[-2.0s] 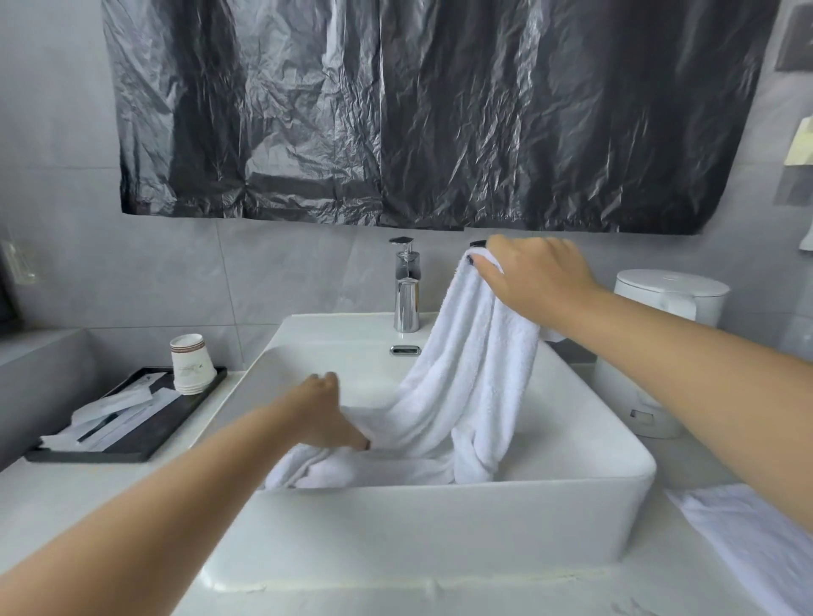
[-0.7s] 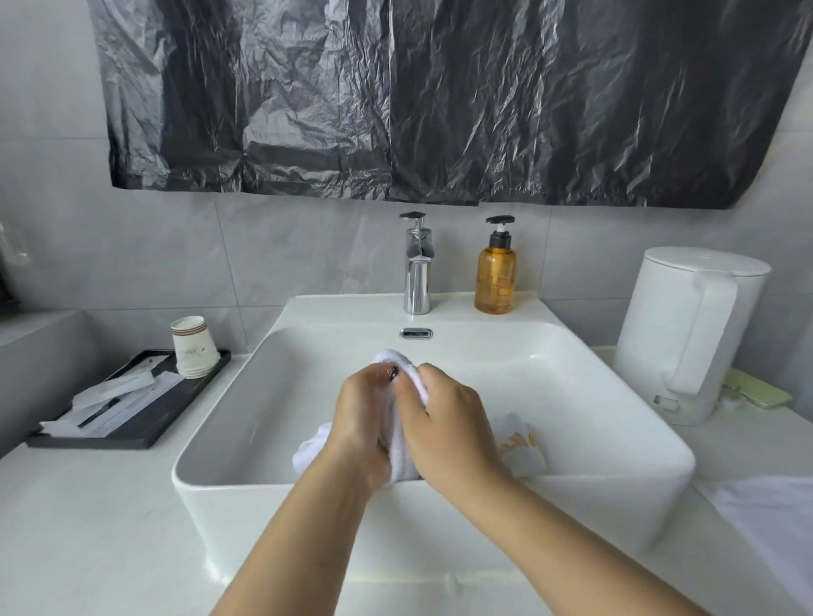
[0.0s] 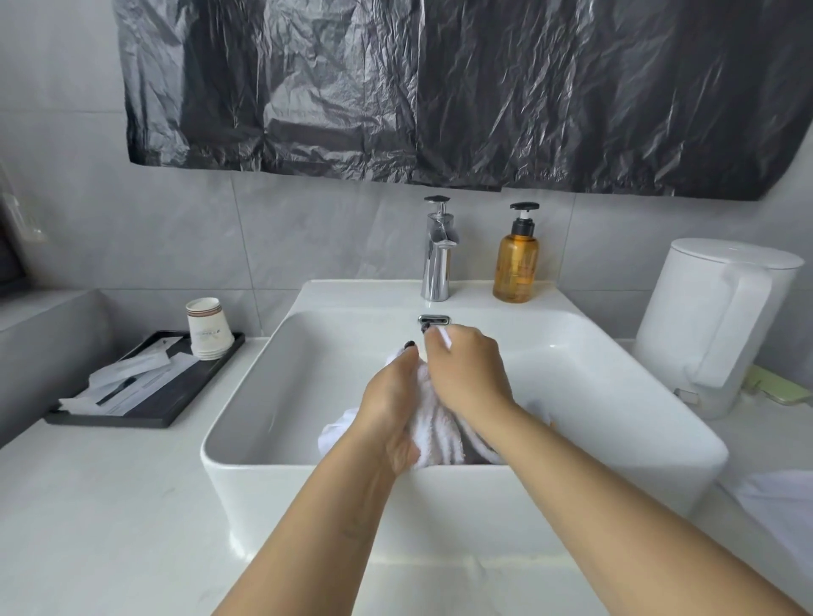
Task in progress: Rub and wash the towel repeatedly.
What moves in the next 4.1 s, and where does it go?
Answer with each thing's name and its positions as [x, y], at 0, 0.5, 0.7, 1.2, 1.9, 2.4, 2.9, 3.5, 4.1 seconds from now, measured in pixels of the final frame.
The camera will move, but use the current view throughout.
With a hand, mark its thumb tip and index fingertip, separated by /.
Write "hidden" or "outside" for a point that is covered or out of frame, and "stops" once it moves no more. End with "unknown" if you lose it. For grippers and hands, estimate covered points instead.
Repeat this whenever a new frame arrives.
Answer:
white towel with orange lettering: [434, 425] [435, 434] [418, 442] [434, 436] [420, 441] [416, 442] [430, 434] [433, 427] [441, 422]
left hand: [421, 349]/[461, 363] [436, 359]/[449, 365] [408, 359]/[432, 379] [432, 357]/[445, 368] [412, 356]/[437, 385] [408, 362]/[425, 390] [432, 370]/[456, 386] [434, 361]/[465, 378] [427, 351]/[436, 387]
right hand: [433, 326]/[446, 360] [432, 336]/[443, 368] [410, 361]/[428, 396] [420, 334]/[434, 371] [408, 363]/[435, 393] [408, 365]/[436, 399] [421, 332]/[441, 367] [428, 322]/[439, 360] [454, 324]/[478, 356]

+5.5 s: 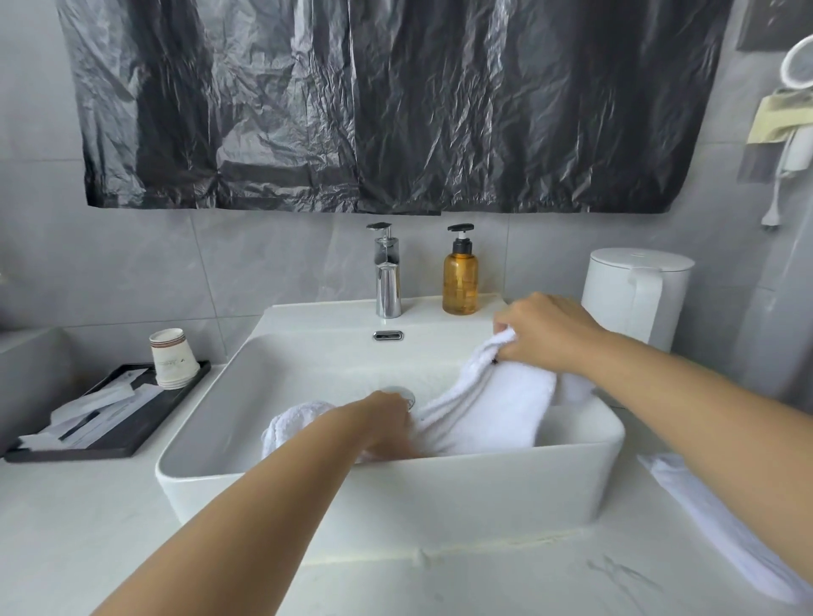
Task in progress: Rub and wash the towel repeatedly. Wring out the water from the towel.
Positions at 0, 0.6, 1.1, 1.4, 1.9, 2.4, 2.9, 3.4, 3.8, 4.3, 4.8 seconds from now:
white towel with orange lettering: [483, 409] [413, 382] [398, 340] [395, 353] [402, 366] [400, 422] [420, 396] [414, 385] [389, 360] [411, 406] [418, 412]
left hand: [426, 453]/[400, 435] [427, 400]/[396, 374] [408, 350]/[401, 335] [426, 387]/[434, 363] [421, 399]/[424, 382] [449, 427]/[438, 416] [411, 416]/[407, 389] [395, 380]/[404, 344] [398, 393]/[388, 377] [411, 446]/[406, 425] [400, 441]/[402, 415]
right hand: [497, 349]/[501, 342] [455, 387]/[454, 380] [422, 378]/[413, 367] [418, 327]/[401, 314] [424, 345]/[419, 297] [455, 378]/[393, 341] [441, 411]/[439, 398] [425, 412]/[428, 409] [434, 400]/[403, 332] [462, 379]/[435, 379] [448, 412]/[441, 405]

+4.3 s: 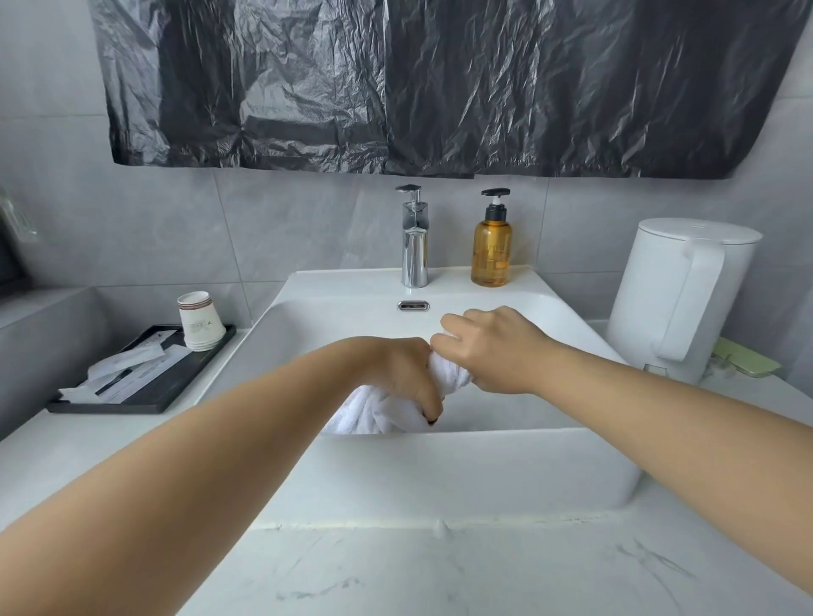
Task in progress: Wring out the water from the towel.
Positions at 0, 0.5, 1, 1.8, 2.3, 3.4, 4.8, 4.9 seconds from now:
white towel with orange lettering: [438, 378] [445, 384] [433, 346] [430, 348] [450, 352] [432, 329] [376, 252] [372, 247]
left hand: [437, 418]/[432, 397] [426, 413]/[428, 387] [432, 373]/[412, 352] [469, 291]/[466, 318] [428, 326]/[415, 392] [441, 419]/[430, 416] [376, 208]/[392, 214] [362, 204]/[374, 213]
right hand: [494, 353]/[464, 351] [477, 386]/[470, 378] [450, 364]/[438, 312] [436, 367]/[404, 354] [467, 373]/[436, 346] [396, 353]/[428, 330] [370, 381]/[381, 346] [373, 380]/[386, 359]

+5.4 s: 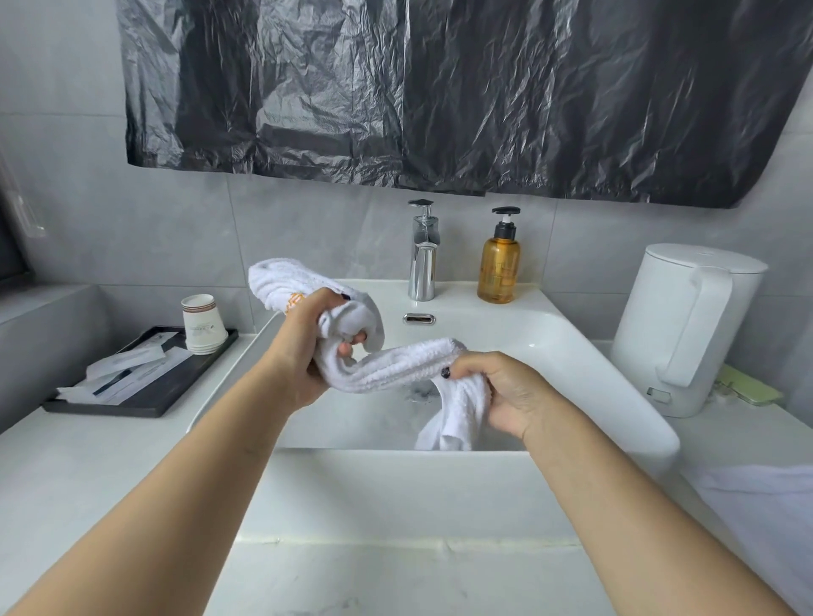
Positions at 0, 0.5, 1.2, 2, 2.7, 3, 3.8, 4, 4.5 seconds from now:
white towel with orange lettering: [375, 362] [415, 335] [377, 347] [392, 362] [394, 366] [394, 365] [395, 358] [396, 352] [401, 351]
left hand: [348, 311]/[353, 316] [417, 360]/[439, 352] [439, 380]/[444, 365] [451, 422]/[441, 427] [451, 427]/[443, 433] [462, 418]/[454, 409] [388, 344]/[396, 335] [407, 350]/[401, 363] [412, 377]/[405, 383]
right hand: [441, 382]/[438, 370] [453, 300]/[444, 299] [393, 315]/[388, 297] [422, 329]/[421, 339] [441, 349]/[447, 349] [439, 322]/[435, 337] [537, 368]/[518, 349] [546, 368]/[536, 353] [483, 280]/[486, 279]

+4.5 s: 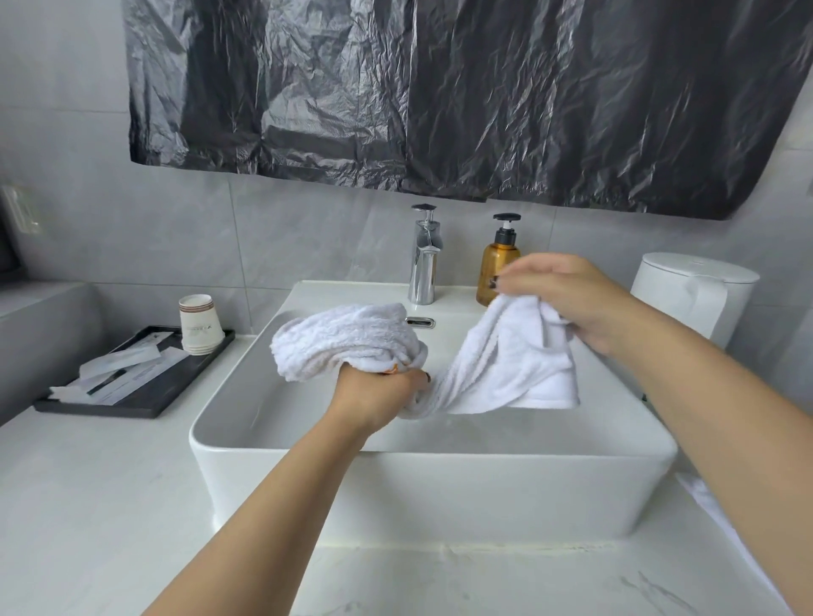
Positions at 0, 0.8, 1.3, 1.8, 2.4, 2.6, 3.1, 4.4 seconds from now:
white towel with orange lettering: [406, 353] [401, 356] [415, 376] [421, 377] [393, 386] [420, 389] [401, 395] [396, 391]
left hand: [416, 380]/[410, 386] [379, 310]/[397, 328] [419, 342]/[428, 353] [399, 327]/[423, 331] [376, 348]/[393, 370] [389, 342]/[418, 348] [379, 350]/[402, 356] [378, 353]/[397, 356]
right hand: [490, 284]/[492, 283] [446, 307]/[454, 309] [402, 343]/[403, 317] [399, 299]/[413, 308] [380, 340]/[413, 363] [412, 306]/[431, 329] [399, 327]/[417, 352] [394, 323]/[414, 347]

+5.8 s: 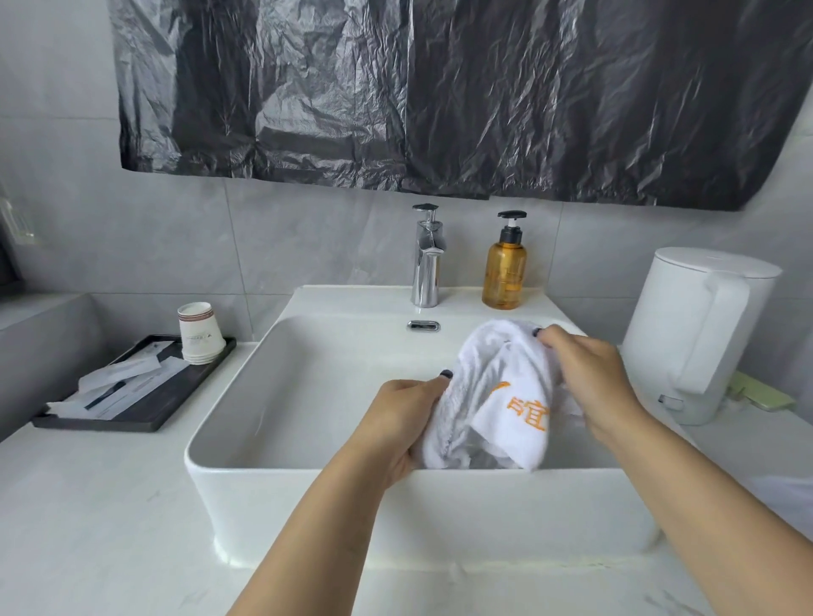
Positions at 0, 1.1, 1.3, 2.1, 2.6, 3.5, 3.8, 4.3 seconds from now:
white towel with orange lettering: [495, 394] [452, 415] [467, 420] [490, 270] [426, 341] [338, 367] [352, 372] [356, 376]
round chrome drain stopper: hidden hidden hidden hidden [435, 393] [412, 393] [418, 388] [416, 385]
left hand: [453, 386]/[454, 406] [435, 373]/[465, 392] [447, 372]/[466, 388] [516, 380]/[477, 308] [412, 366]/[415, 348] [349, 365]/[335, 361] [367, 363]/[345, 361] [373, 368]/[347, 361]
right hand: [535, 335]/[545, 360] [449, 364]/[482, 388] [463, 336]/[489, 362] [478, 229]/[492, 215] [484, 334]/[524, 315] [465, 397]/[437, 410] [450, 390]/[431, 395] [434, 218]/[432, 208]

